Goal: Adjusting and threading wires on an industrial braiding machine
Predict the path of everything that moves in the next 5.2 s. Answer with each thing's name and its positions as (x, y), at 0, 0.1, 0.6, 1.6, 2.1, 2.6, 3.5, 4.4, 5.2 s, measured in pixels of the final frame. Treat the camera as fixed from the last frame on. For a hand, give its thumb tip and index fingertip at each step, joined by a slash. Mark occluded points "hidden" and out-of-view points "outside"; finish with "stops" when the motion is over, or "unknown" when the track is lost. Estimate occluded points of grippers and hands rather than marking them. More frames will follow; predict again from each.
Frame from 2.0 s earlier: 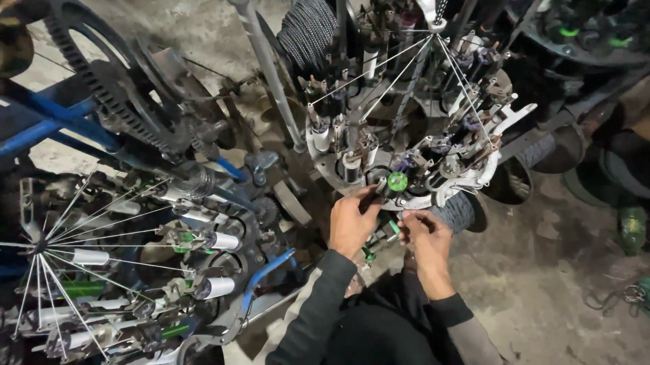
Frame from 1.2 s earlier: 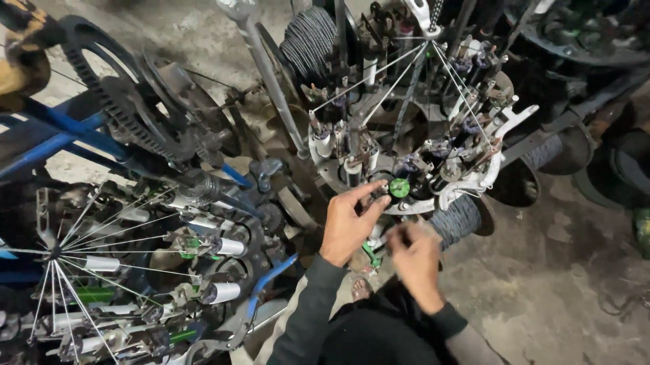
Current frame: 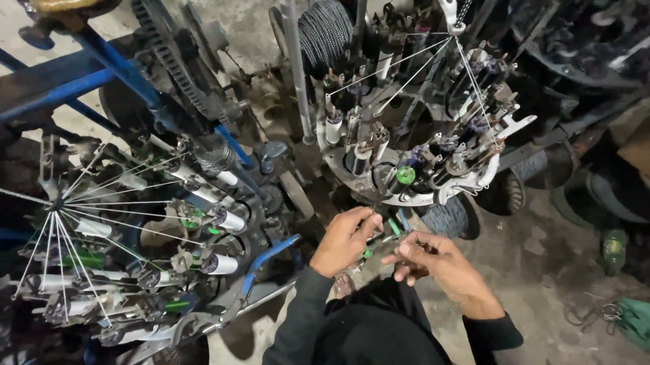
thin black thread: (390, 233) (388, 233) (381, 244) (395, 233) (389, 225) (391, 222) (415, 227) stops
left hand: (379, 218)/(381, 231) (373, 212)/(380, 225) (387, 256)/(382, 280) (400, 218)/(398, 217) (384, 199)/(380, 202) (381, 194)/(377, 197) (403, 224)/(404, 223) stops
right hand: (400, 246)/(400, 257) (403, 243)/(402, 252) (387, 236)/(381, 239) (396, 242)/(393, 247) (398, 244)/(395, 249) (401, 244)/(400, 250) (423, 233)/(423, 236) (421, 239)/(412, 242) (433, 225)/(414, 237)

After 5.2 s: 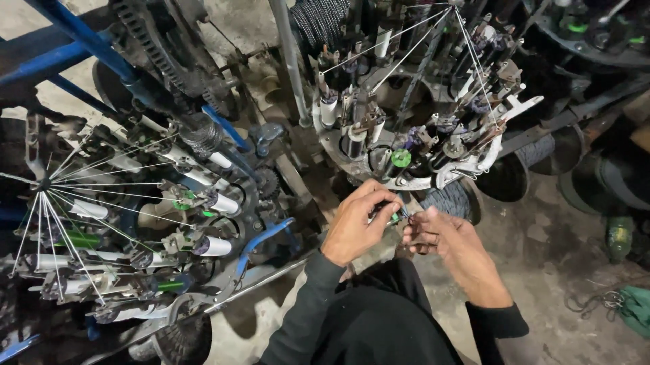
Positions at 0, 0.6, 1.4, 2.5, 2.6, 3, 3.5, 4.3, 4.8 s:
thin black thread: (405, 213) (407, 212) (404, 207) (402, 208) (402, 208) (402, 208) (411, 194) (404, 198) (406, 200)
left hand: (397, 205)/(398, 203) (397, 204)/(397, 203) (393, 198)/(394, 197) (393, 193)/(396, 194) (394, 193)/(397, 194) (395, 194)/(397, 194) (406, 206)/(408, 207) (400, 195)/(400, 196) (395, 191)/(395, 189)
right hand: (428, 210)/(409, 222) (415, 217)/(410, 225) (415, 210)/(401, 216) (406, 218)/(405, 224) (405, 218)/(408, 228) (409, 218)/(403, 220) (421, 190)/(418, 188) (406, 205)/(413, 206) (415, 210)/(423, 216)

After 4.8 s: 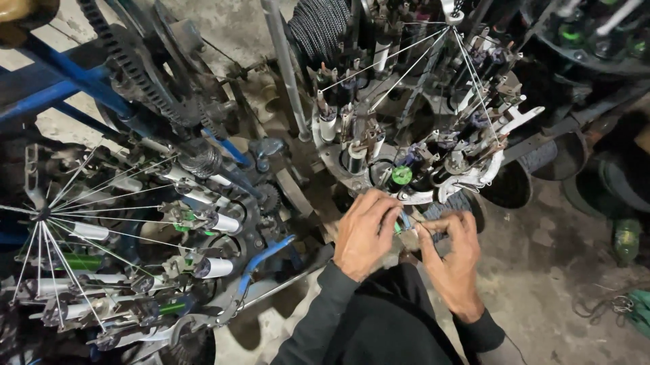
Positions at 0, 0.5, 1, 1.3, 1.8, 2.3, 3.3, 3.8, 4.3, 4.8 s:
thin black thread: (409, 217) (418, 223) (413, 229) (385, 232) (347, 198) (361, 177) (367, 181) (376, 181) (379, 175) (371, 171)
left hand: (398, 209)/(399, 207) (405, 224)/(409, 220) (405, 222)/(410, 211) (382, 238)/(392, 240) (341, 202)/(348, 196) (351, 183)/(360, 177) (361, 187)/(365, 177) (374, 196)/(374, 186) (376, 201)/(378, 175) (358, 186)/(370, 167)
right hand: (419, 227)/(427, 233) (442, 229)/(442, 234) (426, 242)/(428, 244) (433, 218)/(433, 200) (405, 203)/(407, 175) (405, 206)/(409, 178) (401, 209)/(407, 179) (392, 207)/(404, 176) (393, 209)/(407, 178) (392, 207)/(405, 182)

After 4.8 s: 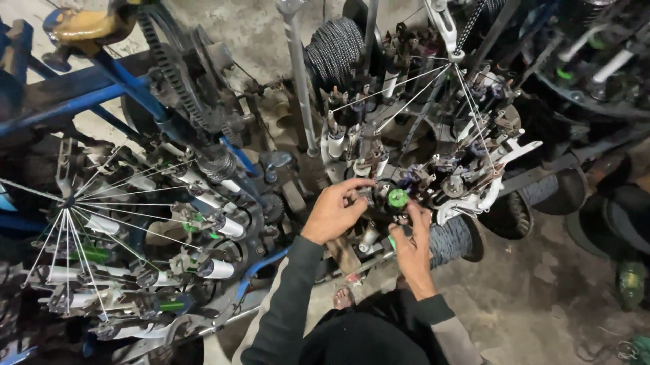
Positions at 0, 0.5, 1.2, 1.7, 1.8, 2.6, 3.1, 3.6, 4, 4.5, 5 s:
left hand: (361, 202)/(373, 185) (376, 208)/(381, 190) (380, 201)/(382, 188) (373, 198)/(377, 194) (368, 194)/(373, 192) (413, 215)/(393, 185) (414, 211)/(400, 190) (410, 209)/(397, 189) (406, 209)/(395, 185) (403, 211)/(392, 183) (408, 215)/(393, 188)
right hand: (393, 226)/(406, 202) (389, 225)/(403, 202) (394, 225)/(402, 201) (396, 221)/(403, 200) (398, 220)/(406, 201) (408, 226)/(413, 208) (484, 194)/(492, 186) (493, 189)/(499, 180) (525, 192)/(526, 178) (448, 195)/(438, 193) (397, 188)/(398, 177)

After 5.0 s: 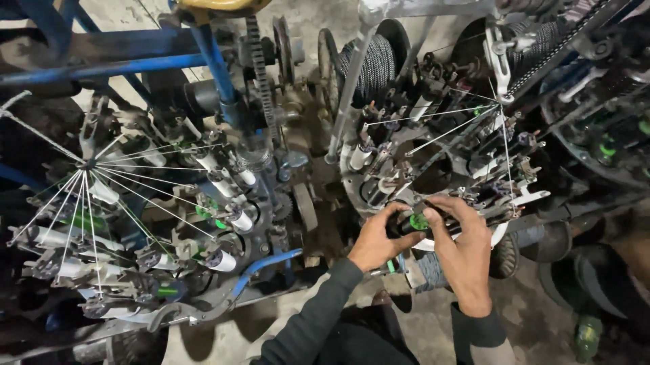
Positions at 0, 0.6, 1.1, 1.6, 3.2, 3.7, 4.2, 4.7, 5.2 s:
left hand: (426, 241)/(413, 211) (424, 237)/(413, 206) (421, 236)/(410, 208) (416, 240)/(407, 209) (455, 274)/(449, 275) (457, 278)/(452, 279) (426, 280)/(425, 284) (397, 310)/(391, 310) (379, 341)/(376, 344)
right hand: (426, 213)/(428, 203) (415, 225)/(420, 210) (418, 220)/(418, 210) (412, 227)/(420, 216) unknown

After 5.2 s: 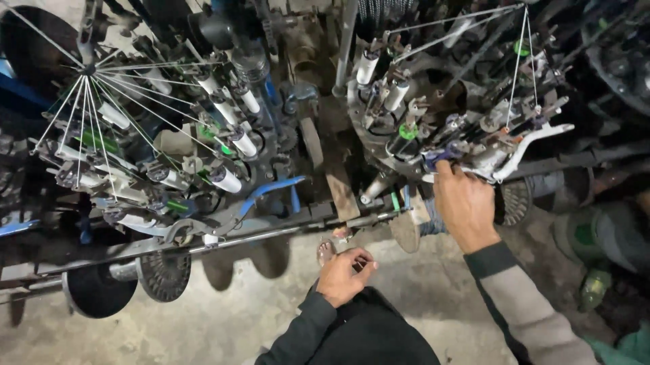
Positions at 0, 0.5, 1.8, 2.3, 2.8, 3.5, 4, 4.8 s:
pair of empty green and blue bobbins: (401, 200) (401, 200) (399, 194) (419, 211) (371, 331) outside outside outside
thin black thread: hidden hidden hidden hidden (333, 333) outside outside outside
left hand: (377, 264)/(373, 267) (368, 289)/(367, 278) (277, 307)/(282, 302) unknown
right hand: (441, 178)/(446, 178) (422, 248)/(425, 244) (390, 203)/(400, 207) (407, 215)/(412, 219) (356, 333)/(340, 319) outside outside outside

